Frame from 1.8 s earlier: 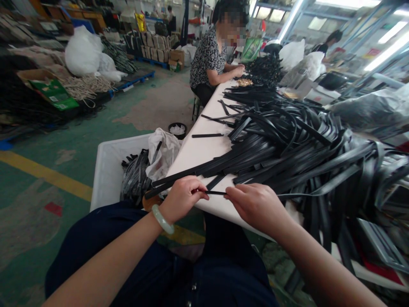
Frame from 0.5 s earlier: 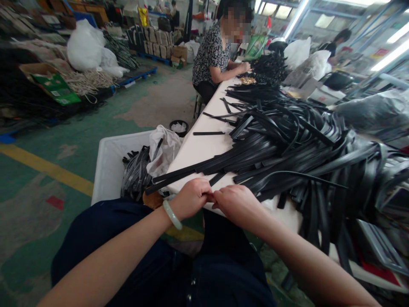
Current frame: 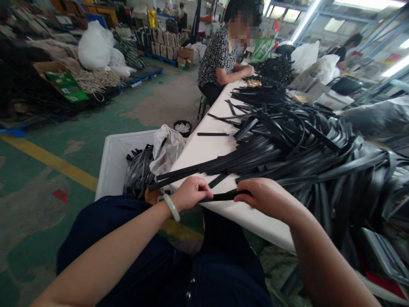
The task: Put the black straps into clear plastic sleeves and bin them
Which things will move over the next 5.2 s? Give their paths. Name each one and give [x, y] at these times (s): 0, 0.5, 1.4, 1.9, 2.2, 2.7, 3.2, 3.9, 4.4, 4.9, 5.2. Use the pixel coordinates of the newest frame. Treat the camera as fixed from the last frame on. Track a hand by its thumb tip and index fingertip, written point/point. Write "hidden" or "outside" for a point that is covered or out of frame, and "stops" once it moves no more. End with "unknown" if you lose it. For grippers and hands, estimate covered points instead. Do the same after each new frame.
black strap: [236, 194] [225, 198] [233, 192] [214, 195] [267, 189] [207, 205] [217, 199] [137, 173] [120, 164] [114, 161] hidden
clear plastic sleeve: [201, 200] [205, 207] [196, 209] [197, 204] [261, 189] [204, 206] [217, 199] [119, 172] [116, 166] [114, 163] hidden
left hand: [216, 197]/[215, 200] [218, 199]/[216, 201] [218, 199]/[214, 200] [222, 193]/[224, 190] [204, 220]/[196, 219] [206, 217]/[198, 221] [213, 211]/[218, 211] [139, 171]/[145, 175] [93, 271]/[90, 289] unknown
right hand: [230, 197]/[237, 200] [228, 200]/[232, 201] [263, 167]/[237, 166] [238, 176]/[216, 174] unknown

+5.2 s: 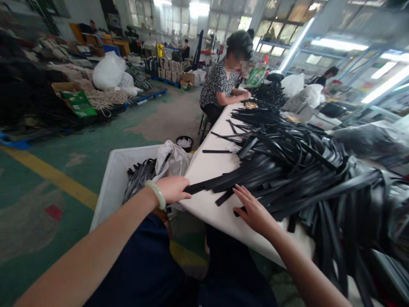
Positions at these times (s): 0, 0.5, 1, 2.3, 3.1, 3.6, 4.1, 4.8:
black strap: hidden hidden hidden hidden hidden [282, 190] [285, 193] [275, 198]
clear plastic sleeve: hidden hidden [230, 152] [230, 196] [206, 223] [210, 208] [210, 211] [213, 208]
left hand: [190, 195]/[188, 190] [216, 197]/[218, 182] [207, 199]/[212, 184] [234, 198]/[224, 202] [216, 210]/[207, 209] [218, 209]/[215, 200] [216, 210]/[210, 211] [215, 208]/[213, 209]
right hand: [235, 207]/[231, 190] [234, 152]/[234, 145] [228, 152]/[231, 149] [226, 215]/[224, 215] [214, 207]/[212, 206] [215, 207]/[217, 212] [239, 210]/[237, 203] [230, 214]/[231, 216]

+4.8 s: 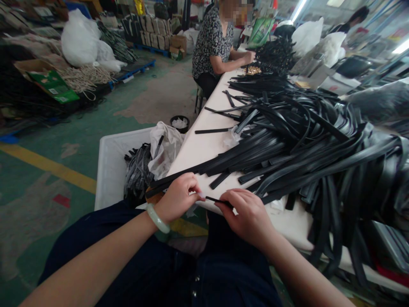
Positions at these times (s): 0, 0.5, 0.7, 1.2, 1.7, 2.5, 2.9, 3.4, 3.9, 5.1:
black strap: [272, 189] [254, 194] [251, 197] [238, 205] [224, 213] [233, 202] [220, 206] [232, 202] [200, 228] [202, 225]
clear plastic sleeve: [200, 197] [197, 200] [203, 209] [201, 212] [205, 215] [202, 214] [200, 213] [228, 203] [208, 218] [203, 216]
left hand: [203, 196]/[200, 198] [202, 199]/[202, 204] [208, 204]/[205, 210] [215, 202]/[211, 208] [220, 203]/[215, 208] [218, 203]/[212, 208] [223, 196]/[215, 202] [216, 239]/[222, 223] [221, 218]/[213, 220] [220, 246]/[220, 227]
right hand: [219, 203]/[220, 205] [222, 200]/[226, 198] [219, 205]/[224, 207] [232, 206]/[235, 206] [230, 205]/[235, 208] [264, 176]/[243, 185] [231, 200]/[221, 188] [286, 169]/[259, 157] [232, 222]/[221, 196] [213, 223]/[215, 230]

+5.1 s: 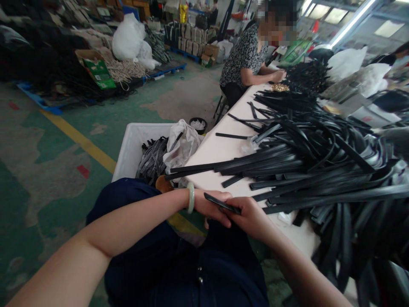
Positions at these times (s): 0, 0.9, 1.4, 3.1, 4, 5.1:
black strap: [220, 204] [129, 133] [146, 143] hidden hidden hidden
clear plastic sleeve: [216, 203] [120, 137] [145, 148] hidden hidden hidden
black strap: hidden hidden hidden hidden [321, 188] [305, 200]
clear plastic sleeve: hidden hidden hidden [254, 220] [242, 196] [228, 184]
left hand: [228, 230]/[230, 215] [71, 200]/[70, 218] unknown
right hand: [225, 210]/[226, 217] [181, 112]/[174, 116] [148, 128]/[152, 128] [208, 238]/[203, 238] [265, 191]/[263, 185] [247, 186]/[247, 192]

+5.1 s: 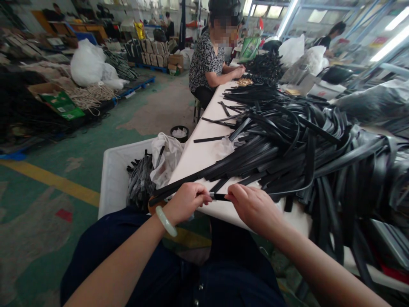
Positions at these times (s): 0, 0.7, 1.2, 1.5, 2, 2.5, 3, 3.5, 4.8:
black strap: [281, 194] [225, 180] [228, 186] [223, 188] [213, 188] [226, 185] [224, 197] [219, 195] [224, 194]
clear plastic sleeve: [210, 197] [177, 216] [203, 192] [211, 190] [202, 190] [213, 190] [200, 213] [199, 210] [202, 206]
left hand: [209, 198]/[210, 206] [205, 188]/[202, 188] [204, 193]/[208, 197] [211, 198]/[220, 185] [202, 196]/[196, 203] [214, 191]/[215, 202] [219, 197]/[220, 208] stops
right hand: [228, 194]/[231, 200] [227, 183]/[232, 186] [244, 183]/[236, 181] [228, 189]/[225, 188] unknown

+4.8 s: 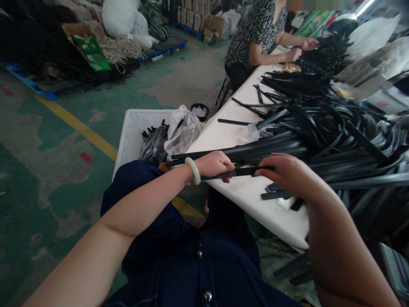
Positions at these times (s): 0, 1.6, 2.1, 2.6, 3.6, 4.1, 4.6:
black strap: [242, 171] [243, 174] [243, 168] [238, 179] [243, 177] [249, 172] [244, 114]
clear plastic sleeve: [217, 177] [219, 182] [215, 181] [239, 178] [240, 177] [246, 170] [239, 112]
left hand: [235, 172]/[233, 182] [239, 175]/[235, 185] [249, 175]/[248, 180] [230, 194]/[219, 195] [239, 182]/[242, 179] [254, 184]/[244, 188] [223, 135]/[222, 118]
right hand: [248, 172]/[252, 174] [277, 153]/[256, 145] [297, 146]/[264, 156] [243, 180]/[237, 168] [249, 173]/[247, 175] [247, 180]/[239, 176] unknown

